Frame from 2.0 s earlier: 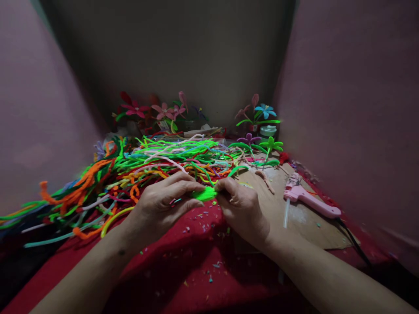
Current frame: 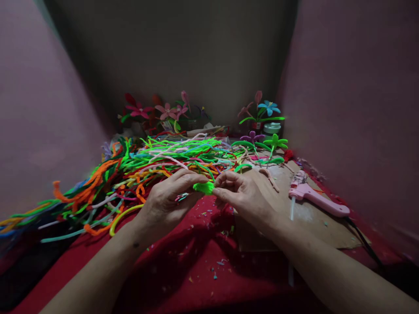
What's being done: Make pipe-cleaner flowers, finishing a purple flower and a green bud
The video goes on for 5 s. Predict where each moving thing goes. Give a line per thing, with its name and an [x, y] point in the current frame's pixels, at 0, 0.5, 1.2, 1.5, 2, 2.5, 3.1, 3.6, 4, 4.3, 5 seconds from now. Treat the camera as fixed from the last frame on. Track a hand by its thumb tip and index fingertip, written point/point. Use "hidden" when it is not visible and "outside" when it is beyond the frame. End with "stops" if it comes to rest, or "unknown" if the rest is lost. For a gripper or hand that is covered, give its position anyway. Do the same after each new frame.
green pipe-cleaner bud: [205, 188] [207, 189] [208, 191] [207, 192] [208, 194] [204, 194] [203, 190] [204, 193] [205, 193] [203, 196] [204, 202]
left hand: [202, 194]/[211, 185] [201, 192]/[211, 187] [202, 189]/[205, 191] [202, 191]/[206, 194] [199, 193]/[206, 195] [198, 186]/[206, 187] [199, 193]/[204, 182] [201, 193]/[203, 189] [198, 191]/[204, 186] [194, 193]/[202, 192] [195, 198]/[203, 200]
right hand: [214, 191]/[216, 191] [210, 196]/[216, 191] [214, 196]/[215, 198] [214, 195]/[215, 198] [210, 196]/[207, 182] [209, 198]/[206, 200] [208, 196]/[211, 205] [209, 203]/[209, 210] [210, 201]/[214, 211] [210, 204]/[208, 210] [210, 209]/[212, 216]

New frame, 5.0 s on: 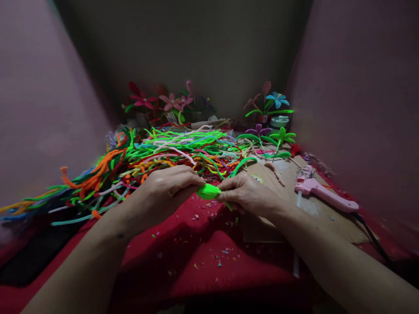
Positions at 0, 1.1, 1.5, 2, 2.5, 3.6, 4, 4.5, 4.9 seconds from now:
green pipe-cleaner bud: [209, 192] [212, 184] [215, 180] [217, 174] [216, 172] [214, 175] [215, 174] [232, 155] [232, 146]
left hand: [202, 187]/[209, 189] [212, 182]/[216, 178] [213, 184]/[215, 166] [216, 184]/[219, 179] [217, 181]/[219, 179] [217, 185]/[219, 185] [210, 187]/[218, 180] [210, 171]/[210, 181] [218, 187]/[218, 183]
right hand: [215, 199]/[217, 206] [213, 198]/[224, 205] [214, 194]/[223, 201] [215, 189]/[219, 201] [214, 179]/[214, 181] [215, 185]/[210, 188] [221, 184]/[213, 184] [226, 167]/[225, 171] [226, 156]/[229, 158]

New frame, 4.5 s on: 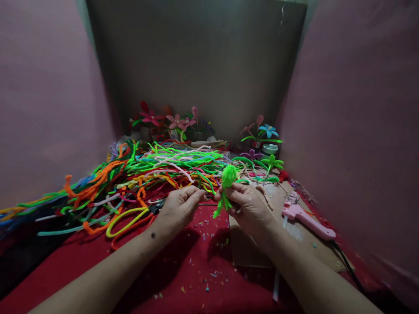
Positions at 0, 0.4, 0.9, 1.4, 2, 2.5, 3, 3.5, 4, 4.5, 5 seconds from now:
green pipe-cleaner bud: [228, 179] [228, 171] [224, 181] [212, 193] [229, 182] [234, 181] [237, 181] [243, 170] [251, 161] [249, 167] [248, 167]
thin dark stem wire: hidden hidden hidden hidden hidden hidden hidden hidden [208, 206] [200, 175] [205, 200]
left hand: [207, 191]/[207, 200] [213, 207]/[214, 203] [209, 195]/[208, 201] [208, 198]/[206, 207] [214, 214]/[219, 214] [215, 218]/[214, 227] [223, 241]/[223, 251] [219, 227]/[216, 238] [198, 201]/[201, 205] [197, 186]/[198, 185] [200, 202]/[202, 205]
right hand: [222, 189]/[221, 193] [223, 179]/[225, 181] [220, 193]/[221, 194] [213, 205]/[211, 207] [230, 192]/[230, 195] [231, 193]/[231, 197] [237, 192]/[236, 197] [241, 182]/[238, 181] [247, 170]/[246, 170] [246, 176]/[245, 175] [245, 177]/[244, 174]

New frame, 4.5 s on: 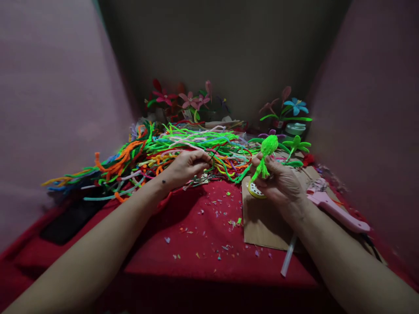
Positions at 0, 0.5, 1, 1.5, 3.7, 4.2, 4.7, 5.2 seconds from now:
green pipe-cleaner bud: [268, 147] [268, 148] [268, 147] [277, 143] [267, 148] stops
thin dark stem wire: [213, 155] [218, 180] [225, 177] [232, 173] [236, 185] stops
left hand: [210, 165]/[211, 165] [213, 181]/[215, 185] [220, 171]/[218, 175] [222, 171]/[225, 175] [238, 188]/[231, 197] [231, 188]/[228, 200] stops

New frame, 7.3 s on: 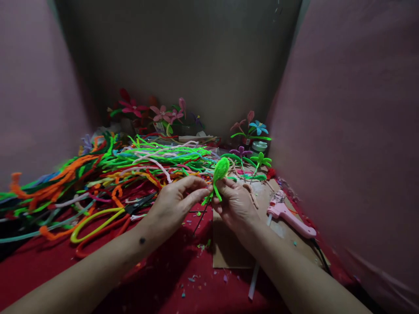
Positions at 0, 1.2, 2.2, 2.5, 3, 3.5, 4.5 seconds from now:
green pipe-cleaner bud: [221, 170] [203, 174] [202, 175] [211, 186] [213, 189] [211, 187] [193, 172]
thin dark stem wire: [200, 220] [206, 222] [194, 232] [193, 236] [190, 235] [183, 236] [184, 215]
left hand: [208, 190]/[211, 191] [212, 187]/[212, 190] [206, 186]/[202, 199] [214, 198]/[203, 210] [214, 201]/[203, 213] [210, 199]/[203, 211] [199, 183]/[198, 190]
right hand: [213, 182]/[215, 183] [206, 188]/[210, 193] [204, 194]/[208, 177] [215, 191]/[216, 172] [216, 191]/[221, 177] [216, 191]/[215, 172] [227, 211]/[222, 192]

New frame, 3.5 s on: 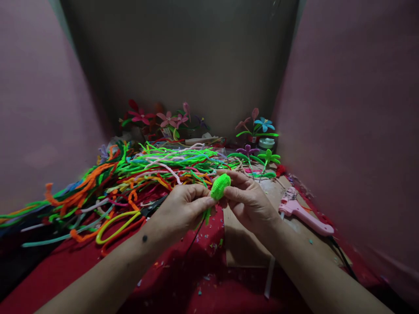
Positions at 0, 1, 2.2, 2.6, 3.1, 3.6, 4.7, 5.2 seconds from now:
green pipe-cleaner bud: [219, 188] [202, 174] [208, 177] [212, 181] [211, 180] [220, 184] [226, 185] [227, 186]
thin dark stem wire: [196, 235] [195, 215] [204, 231] [200, 231] [204, 229] [198, 231] [191, 236] [197, 231]
yellow tape roll: hidden [236, 202] [232, 209] [237, 221] hidden hidden hidden hidden
left hand: [219, 199]/[213, 210] [208, 184]/[207, 190] [213, 189]/[219, 191] [214, 195]/[220, 196] [216, 190]/[219, 198] [220, 193]/[215, 199] [218, 192]/[222, 207] [221, 194]/[224, 202]
right hand: [224, 191]/[222, 172] [237, 210]/[231, 191] [233, 214]/[221, 187] [224, 209]/[221, 213] [226, 194]/[224, 202] [217, 196]/[219, 207] [218, 195]/[219, 198] [220, 197]/[218, 199]

